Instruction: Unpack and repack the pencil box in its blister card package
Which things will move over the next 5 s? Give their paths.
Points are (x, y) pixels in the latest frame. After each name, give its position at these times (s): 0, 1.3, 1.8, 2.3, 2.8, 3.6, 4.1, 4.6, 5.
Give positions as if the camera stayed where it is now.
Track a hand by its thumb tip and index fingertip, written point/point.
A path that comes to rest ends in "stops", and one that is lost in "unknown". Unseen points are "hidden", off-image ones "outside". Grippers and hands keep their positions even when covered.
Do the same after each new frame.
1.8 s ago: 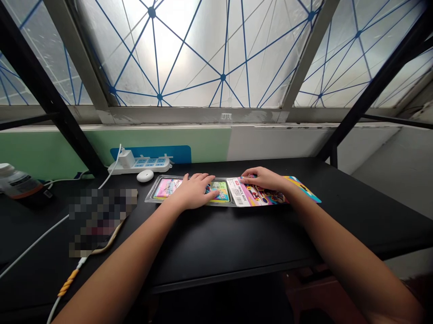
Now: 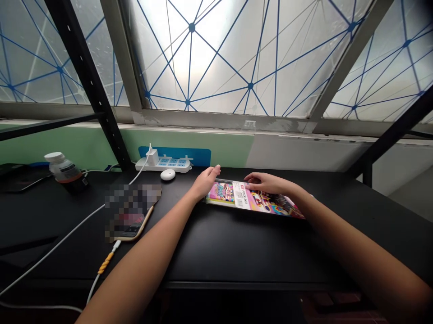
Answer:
colorful cartoon pencil box with green sides: (233, 195) (226, 200) (223, 198) (227, 188) (227, 191) hidden hidden hidden hidden
clear plastic blister tray: (235, 195) (228, 200) (224, 198) (228, 188) (228, 190) hidden hidden hidden (228, 189)
printed cardboard backing card: (269, 200) (228, 206) (223, 206) (227, 191) (229, 185) (225, 187) (241, 195) (241, 192) (271, 194)
left hand: (220, 166)/(223, 173) (234, 174)/(226, 177) (227, 187)/(218, 191) (233, 176)/(228, 172) (244, 192)/(229, 187) (235, 194)/(223, 175) (248, 206)/(235, 180) (239, 203)/(228, 176) (238, 203)/(227, 176)
right hand: (245, 187)/(244, 182) (233, 209)/(230, 205) (237, 201)/(237, 185) (239, 200)/(244, 177) (239, 195)/(234, 189) (235, 211)/(225, 186) (260, 216)/(248, 190) (239, 213)/(228, 185) (261, 206)/(254, 188)

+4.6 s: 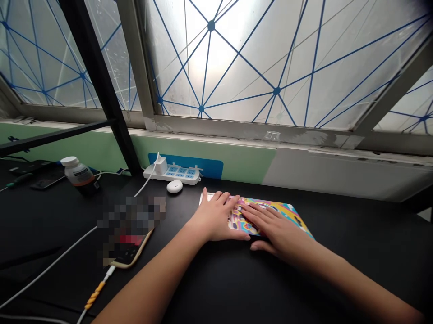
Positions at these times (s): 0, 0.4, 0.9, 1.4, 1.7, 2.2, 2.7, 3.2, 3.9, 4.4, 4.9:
colorful cartoon pencil box with green sides: hidden hidden (236, 212) (233, 210) (225, 204) (227, 202) (231, 205) (230, 203) (233, 204) (235, 205) (250, 257)
clear plastic blister tray: hidden (233, 212) (239, 213) (237, 214) (230, 217) (234, 220) (242, 218) (241, 217) (244, 218) (259, 232) (259, 232)
printed cardboard backing card: (256, 218) (290, 223) (289, 220) (309, 229) (313, 229) (325, 253) (252, 257) stops
left hand: (252, 239)/(241, 198) (252, 238)/(239, 198) (248, 216)/(237, 190) (241, 212)/(230, 192) (231, 208)/(223, 189) (228, 202)/(224, 190) (233, 207)/(229, 194) (235, 206)/(229, 193) (235, 204)/(227, 192) (230, 204)/(222, 188) (222, 261)/(228, 248)
right hand: (251, 248)/(240, 211) (280, 241)/(272, 216) (236, 232)/(230, 205) (273, 228)/(256, 210) (279, 223)/(256, 208) (285, 238)/(260, 217) (207, 250)/(197, 240) (244, 205)/(246, 199) (243, 208)/(248, 197) (254, 202)/(255, 200) (297, 282)/(287, 271)

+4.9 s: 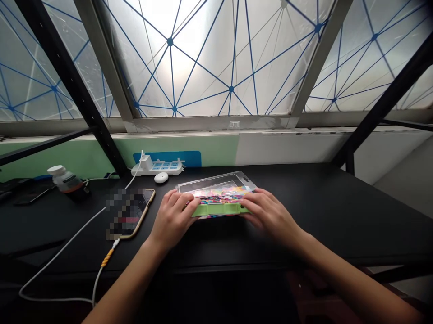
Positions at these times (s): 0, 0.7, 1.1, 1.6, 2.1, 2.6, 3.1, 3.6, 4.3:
colorful cartoon pencil box with green sides: (216, 204) (214, 209) (214, 210) (214, 207) (213, 211) (210, 209) (209, 210) (214, 209) (218, 165)
left hand: (199, 211)/(202, 203) (191, 221)/(183, 195) (193, 226)/(175, 189) (190, 214)/(182, 202) (193, 219)/(181, 196) (193, 220)/(178, 191) (177, 207)/(181, 200) unknown
right hand: (246, 212)/(237, 204) (238, 220)/(232, 204) (237, 186)/(240, 195) (241, 218)/(236, 199) (227, 200)/(228, 198) (207, 195)/(209, 197) (220, 219)/(222, 221) (249, 216)/(245, 209) (243, 178)/(244, 164)

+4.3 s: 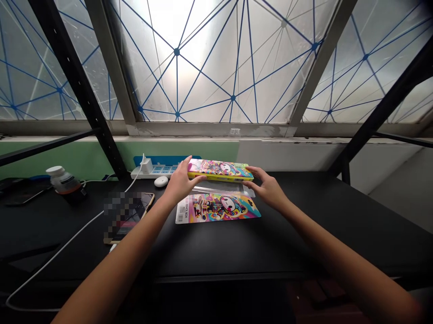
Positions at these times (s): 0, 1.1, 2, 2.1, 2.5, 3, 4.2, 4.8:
colorful cartoon pencil box with green sides: (220, 170) (206, 183) (198, 193) (199, 194) (201, 196) (200, 195) (219, 200) (219, 191)
clear plastic blister tray: (218, 185) (206, 181) (199, 191) (201, 192) (203, 195) (203, 194) (218, 196) (216, 201)
printed cardboard backing card: (216, 208) (220, 206) (255, 199) (259, 197) (266, 199) (275, 197) (251, 199) (225, 199)
left hand: (205, 178)/(192, 158) (208, 184)/(203, 182) (210, 191)/(205, 189) (210, 192)/(205, 190) (211, 195)/(206, 193) (211, 195)/(205, 193) (191, 168)/(198, 176) (210, 190)/(208, 187)
right hand: (244, 184)/(245, 171) (220, 220)/(216, 207) (248, 188)/(256, 195) (252, 185)/(258, 193) (242, 189)/(246, 193) (248, 187)/(253, 190) (231, 197)/(231, 180) (224, 194)/(224, 187)

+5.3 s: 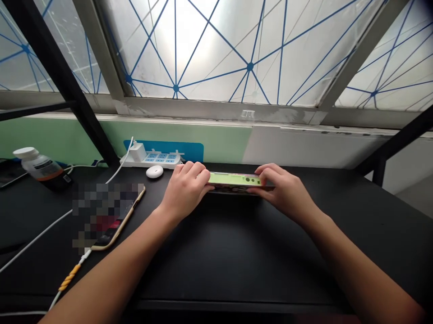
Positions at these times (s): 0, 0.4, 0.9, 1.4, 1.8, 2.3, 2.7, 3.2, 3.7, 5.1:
colorful cartoon pencil box with green sides: (223, 180) (222, 194) (217, 190) (222, 187) (223, 197) (219, 195) (216, 194) (212, 193) (209, 191) (215, 182)
clear plastic blister tray: (225, 181) (223, 195) (217, 191) (222, 187) (224, 196) (220, 195) (217, 194) (213, 193) (210, 191) (217, 183)
printed cardboard backing card: (227, 189) (225, 202) (220, 196) (224, 184) (228, 190) (222, 193) (222, 193) (259, 194) (266, 195) (225, 218)
left hand: (210, 184)/(207, 182) (219, 205)/(211, 193) (216, 206)/(218, 177) (216, 187)/(209, 167) (216, 204)/(215, 191) (221, 210)/(215, 179) (220, 210)/(212, 179) (222, 209)/(213, 178) (216, 196)/(211, 178) (218, 186)/(216, 173)
right hand: (250, 187)/(263, 188) (250, 209)/(232, 192) (235, 204)/(235, 177) (240, 201)/(242, 173) (236, 203)/(230, 194) (221, 223)/(213, 193) (229, 227)/(218, 196) (249, 216)/(245, 195) (232, 206)/(221, 185) (185, 239)/(178, 215)

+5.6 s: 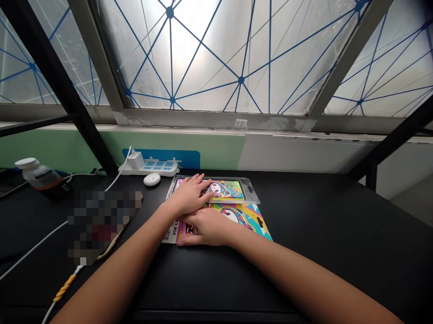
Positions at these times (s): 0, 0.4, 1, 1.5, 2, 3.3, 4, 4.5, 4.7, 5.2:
colorful cartoon pencil box with green sides: (212, 190) (210, 190) (213, 190) (210, 186) (211, 214) (216, 234) (212, 229) (208, 230) (210, 235) (212, 230)
left hand: (214, 194)/(211, 181) (210, 190)/(210, 182) (209, 191)/(208, 183) (197, 188)/(194, 172) (183, 214)/(191, 202) (179, 249)/(172, 220) (177, 245)/(172, 209) (164, 231)/(175, 213) (165, 236)/(171, 215) (155, 231)/(166, 213)
right hand: (179, 247)/(175, 224) (189, 217)/(196, 220) (220, 197)/(225, 184) (221, 197)/(227, 180) (243, 219)/(236, 208) (256, 252)/(247, 225) (210, 218)/(211, 216) (209, 224)/(209, 218) (228, 297)/(226, 261) (259, 239)/(253, 220)

